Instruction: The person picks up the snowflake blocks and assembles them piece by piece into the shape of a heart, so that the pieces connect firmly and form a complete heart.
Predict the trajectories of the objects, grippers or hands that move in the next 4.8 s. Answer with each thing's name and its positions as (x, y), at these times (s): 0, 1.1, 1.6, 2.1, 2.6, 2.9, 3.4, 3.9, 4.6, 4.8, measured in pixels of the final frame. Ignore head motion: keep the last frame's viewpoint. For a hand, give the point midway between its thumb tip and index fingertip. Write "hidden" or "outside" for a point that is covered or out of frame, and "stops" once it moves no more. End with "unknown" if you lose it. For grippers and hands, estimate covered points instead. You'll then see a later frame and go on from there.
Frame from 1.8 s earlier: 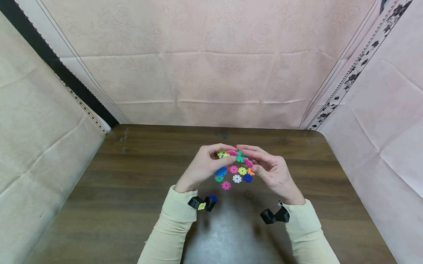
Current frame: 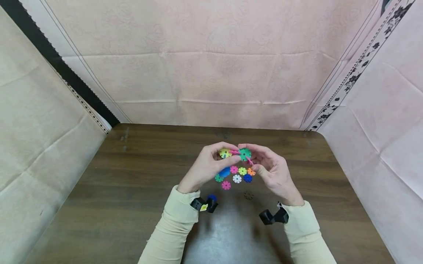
multicolored snowflake block chain: (229, 153) (223, 171) (216, 166) (215, 164) (212, 162) (213, 162) (215, 163) stops
brown snowflake block: (249, 195) (249, 195) (249, 193) (250, 191) (251, 190) (248, 185) (245, 154) (244, 153) stops
left hand: (237, 154) (237, 156) (229, 152) (226, 150) (223, 149) (223, 149) (225, 150) stops
right hand: (248, 156) (241, 157) (236, 188) (241, 193) (247, 192) (242, 186) (243, 154) (243, 151) stops

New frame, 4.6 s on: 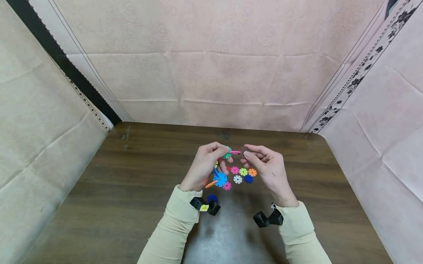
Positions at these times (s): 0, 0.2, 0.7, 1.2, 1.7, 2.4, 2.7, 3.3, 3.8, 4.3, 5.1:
multicolored snowflake block chain: (217, 165) (218, 166) (220, 166) (218, 166) (219, 173) (215, 169) (214, 169) (213, 169) (213, 171) (214, 172) (216, 175)
brown snowflake block: (243, 152) (244, 152) (244, 150) (245, 150) (241, 152) (233, 148) (233, 148) (228, 146) (228, 148) (229, 149) (234, 154)
dark blue snowflake block: (249, 179) (249, 179) (249, 179) (249, 179) (249, 179) (248, 177) (248, 177) (248, 176) (248, 175) (241, 155) (242, 153)
right hand: (243, 151) (244, 151) (245, 149) (245, 148) (244, 151) (244, 176) (244, 177) (245, 180) (244, 176) (241, 157) (242, 152)

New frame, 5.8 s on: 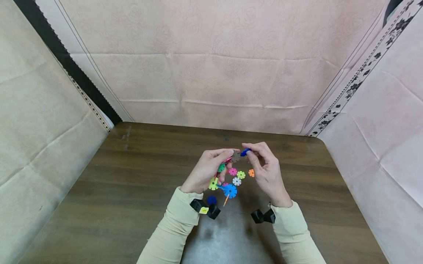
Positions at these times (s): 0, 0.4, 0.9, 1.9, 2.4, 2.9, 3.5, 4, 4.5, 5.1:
multicolored snowflake block chain: (217, 176) (217, 176) (217, 177) (219, 179) (217, 148) (220, 134) (227, 142) (229, 141) (234, 136) (231, 133)
brown snowflake block: (236, 156) (236, 157) (236, 159) (236, 160) (242, 147) (239, 150) (240, 164) (240, 165) (243, 160) (242, 154)
dark blue snowflake block: (245, 153) (244, 153) (243, 155) (242, 156) (250, 149) (243, 157) (241, 173) (241, 172) (243, 168) (244, 161)
left hand: (234, 153) (234, 155) (234, 156) (234, 154) (214, 141) (212, 138) (214, 141) (208, 133) (216, 135) (236, 150)
right hand: (244, 149) (243, 151) (242, 154) (240, 156) (250, 152) (241, 162) (238, 166) (239, 166) (239, 166) (240, 163)

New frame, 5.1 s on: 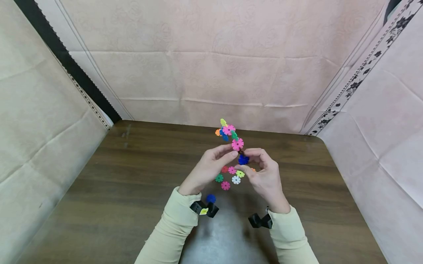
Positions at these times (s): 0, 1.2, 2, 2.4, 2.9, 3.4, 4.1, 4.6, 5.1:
multicolored snowflake block chain: (230, 132) (210, 130) (202, 132) (196, 133) (197, 134) (199, 135) (204, 135) (217, 128) (213, 130)
brown snowflake block: (241, 153) (217, 149) (212, 152) (207, 151) (208, 154) (210, 154) (215, 152) (227, 148) (224, 146)
dark blue snowflake block: (243, 160) (222, 156) (217, 159) (213, 157) (214, 159) (215, 159) (220, 158) (230, 154) (229, 154)
pink snowflake block: (225, 186) (225, 186) (227, 184) (225, 167) (221, 167) (222, 167) (227, 163) (232, 159) (231, 159)
left hand: (235, 148) (216, 142) (211, 138) (206, 139) (205, 140) (208, 142) (216, 139) (225, 145) (223, 144)
right hand: (239, 161) (233, 175) (224, 185) (226, 168) (222, 168) (222, 167) (226, 164) (233, 160) (233, 160)

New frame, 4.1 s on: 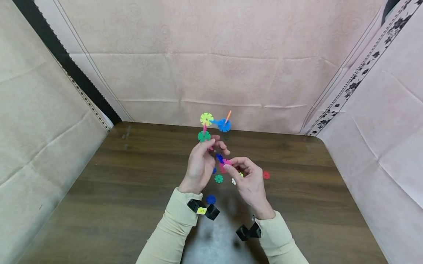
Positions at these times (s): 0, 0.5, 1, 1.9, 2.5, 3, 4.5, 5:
multicolored snowflake block chain: (204, 136) (217, 129) (213, 130) (199, 131) (198, 131) (195, 131) (202, 134) (198, 132)
brown snowflake block: (215, 153) (226, 148) (224, 147) (212, 143) (211, 143) (209, 142) (215, 146) (212, 143)
dark blue snowflake block: (220, 158) (230, 155) (228, 155) (218, 147) (216, 146) (214, 145) (221, 149) (218, 147)
pink snowflake block: (227, 164) (232, 159) (231, 159) (226, 154) (225, 154) (222, 152) (229, 155) (225, 153)
dark blue snowflake block: (211, 199) (211, 199) (211, 199) (211, 199) (211, 198) (224, 165) (236, 160) (232, 159)
left hand: (215, 140) (224, 145) (223, 144) (218, 143) (219, 146) (216, 145) (224, 148) (219, 146)
right hand: (226, 165) (233, 160) (233, 160) (211, 191) (208, 197) (221, 167) (233, 162) (231, 160)

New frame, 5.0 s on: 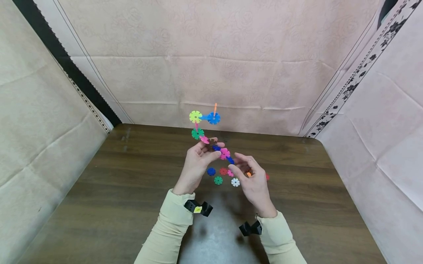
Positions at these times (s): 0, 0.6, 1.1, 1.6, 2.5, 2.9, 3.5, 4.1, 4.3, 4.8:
multicolored snowflake block chain: (198, 133) (208, 130) (199, 139) (197, 148) (196, 150) (198, 152) (203, 159) (207, 156) stops
brown snowflake block: (211, 144) (218, 145) (211, 153) (206, 160) (206, 167) (206, 168) (208, 172) (211, 175) stops
dark blue snowflake block: (217, 148) (222, 150) (218, 157) (213, 163) (212, 170) (212, 172) (213, 178) (215, 183) stops
pink snowflake block: (225, 154) (227, 157) (225, 163) (221, 168) (218, 174) (218, 176) (218, 183) (219, 188) stops
dark blue snowflake block: (231, 160) (231, 165) (230, 168) (228, 172) (223, 180) (223, 182) (221, 190) (221, 196) stops
white snowflake block: (235, 182) (235, 182) (235, 182) (235, 182) (235, 182) (235, 182) (241, 148) (236, 136) stops
left hand: (219, 147) (220, 146) (208, 134) (203, 131) (206, 138) (208, 141) (213, 144) (220, 150) stops
right hand: (230, 161) (228, 165) (226, 168) (224, 173) (232, 179) (233, 183) (242, 146) (238, 132) (238, 132) (235, 135)

